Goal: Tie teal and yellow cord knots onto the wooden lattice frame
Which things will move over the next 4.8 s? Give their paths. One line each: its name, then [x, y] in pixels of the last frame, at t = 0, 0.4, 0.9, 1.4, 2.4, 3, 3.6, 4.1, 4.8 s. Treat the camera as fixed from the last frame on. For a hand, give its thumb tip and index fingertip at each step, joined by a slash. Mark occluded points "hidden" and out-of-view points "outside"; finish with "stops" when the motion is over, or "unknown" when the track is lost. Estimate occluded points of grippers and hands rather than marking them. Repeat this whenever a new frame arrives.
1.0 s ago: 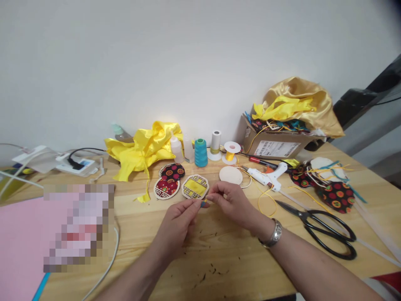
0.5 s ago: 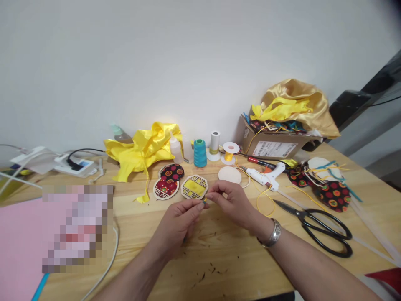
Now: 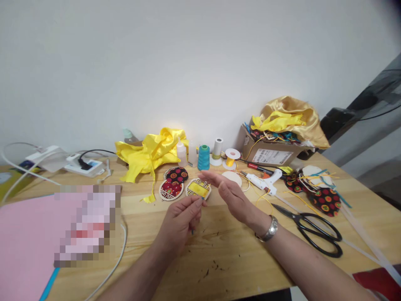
teal and yellow cord bundle: [203, 201] [180, 221] [177, 207] [172, 201] [181, 208] [196, 195] [205, 193] [187, 213] [190, 197]
left hand: [202, 199]/[206, 206] [173, 189]/[172, 195] [172, 188]/[172, 193] [167, 185]/[169, 189] [179, 187]/[180, 194] [195, 195]/[200, 199] [204, 200]/[208, 202] [178, 183]/[180, 186] [174, 181]/[178, 180]
right hand: [216, 185]/[202, 175] [192, 241]/[175, 212] [203, 188]/[205, 190] [197, 132]/[196, 135] [272, 165]/[261, 162] [195, 195]/[194, 193] [202, 194]/[204, 199] [196, 225]/[186, 219] [205, 205]/[205, 209]

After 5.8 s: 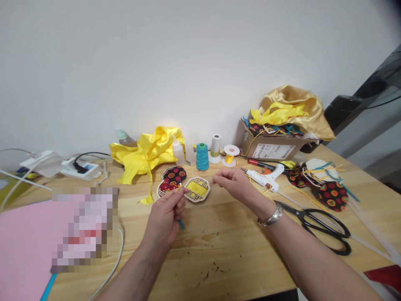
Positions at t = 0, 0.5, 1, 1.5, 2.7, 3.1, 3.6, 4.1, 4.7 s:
teal and yellow cord bundle: [186, 194] [199, 202] [202, 199] [199, 200] [200, 202] [200, 202] [200, 198] stops
left hand: [185, 189]/[188, 192] [202, 200]/[203, 209] [202, 200]/[205, 203] [197, 197]/[202, 206] [201, 201]/[202, 207] [201, 201]/[202, 206] [201, 197]/[202, 201] [201, 200]/[203, 202] [202, 200]/[204, 198]
right hand: [213, 178]/[213, 185] [199, 202]/[196, 198] [200, 191]/[204, 197] [200, 194]/[203, 200] [199, 195]/[202, 200] [199, 195]/[202, 200] [201, 194]/[204, 199] [202, 192]/[204, 198] [202, 191]/[207, 198]

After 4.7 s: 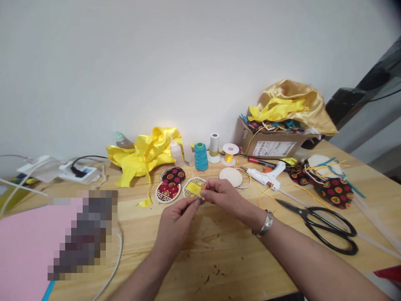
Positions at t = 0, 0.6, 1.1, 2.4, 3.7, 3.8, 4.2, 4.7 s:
teal and yellow cord bundle: [200, 199] [201, 200] [194, 199] [201, 199] [192, 198] [192, 199] [196, 198] [208, 206]
left hand: [200, 201]/[203, 199] [200, 201]/[202, 201] [191, 198]/[193, 200] [198, 201]/[200, 205] [192, 195]/[193, 194] [192, 195]/[193, 194] [195, 200]/[198, 198] [205, 210]/[209, 215]
right hand: [200, 193]/[206, 199] [200, 193]/[204, 199] [203, 206]/[203, 206] [203, 195]/[204, 201] [198, 203]/[199, 211] [197, 203]/[197, 210] [202, 209]/[201, 211] [205, 195]/[205, 200]

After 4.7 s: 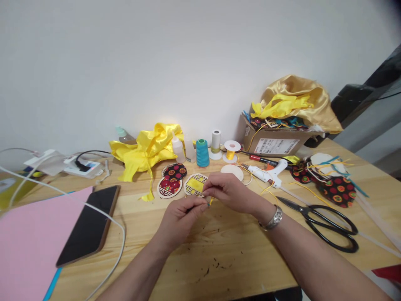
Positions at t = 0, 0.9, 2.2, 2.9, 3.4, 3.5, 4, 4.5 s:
teal and yellow cord bundle: [208, 201] [196, 196] [201, 202] [197, 194] [195, 197] [195, 197] [200, 195] [197, 190]
left hand: [206, 205]/[209, 210] [194, 192]/[196, 191] [206, 204]/[214, 201] [193, 191]/[196, 192] [194, 192]/[196, 193] [194, 192]/[196, 193] [200, 197]/[202, 201] [196, 194]/[198, 197]
right hand: [206, 190]/[205, 195] [200, 200]/[202, 206] [204, 200]/[204, 203] [202, 195]/[203, 201] [197, 203]/[201, 211] [197, 205]/[202, 213] [199, 191]/[202, 196] [200, 183]/[192, 187]

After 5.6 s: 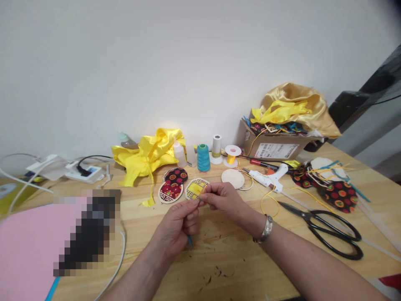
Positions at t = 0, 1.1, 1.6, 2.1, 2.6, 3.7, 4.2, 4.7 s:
teal and yellow cord bundle: [200, 200] [194, 199] [195, 199] [195, 199] [195, 200] [197, 199] [198, 200] [209, 208]
left hand: [199, 200]/[198, 208] [194, 196]/[194, 197] [195, 197]/[195, 197] [196, 196]/[195, 196] [196, 197]/[195, 197] [195, 195]/[196, 195] [197, 197]/[197, 198] [211, 210]/[215, 211]
right hand: [200, 197]/[203, 201] [201, 204]/[200, 208] [205, 210]/[201, 210] [205, 213]/[200, 212] [206, 216]/[202, 216] [203, 201]/[205, 208] [204, 209]/[205, 215] [211, 202]/[211, 206]

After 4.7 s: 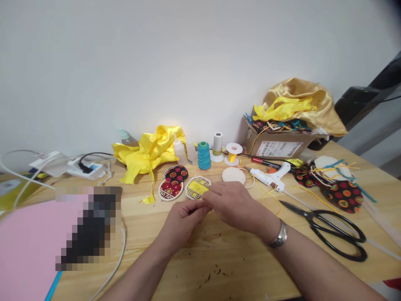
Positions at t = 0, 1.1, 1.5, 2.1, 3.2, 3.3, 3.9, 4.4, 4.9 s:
teal and yellow cord bundle: [209, 206] [197, 197] [198, 194] [200, 195] [202, 197] [202, 197] [202, 198] [195, 199] [194, 197]
left hand: [210, 208]/[215, 209] [196, 195]/[197, 198] [196, 194]/[197, 199] [199, 197]/[200, 201] [201, 197]/[202, 199] [201, 197]/[202, 199] [201, 198]/[202, 201] [196, 195]/[197, 199] [194, 194]/[195, 196]
right hand: [210, 200]/[211, 204] [203, 208]/[201, 211] [204, 188]/[202, 190] [199, 191]/[200, 196] [202, 194]/[204, 199] [202, 194]/[205, 199] [202, 194]/[204, 200] [199, 201]/[196, 204] [201, 207]/[199, 208]

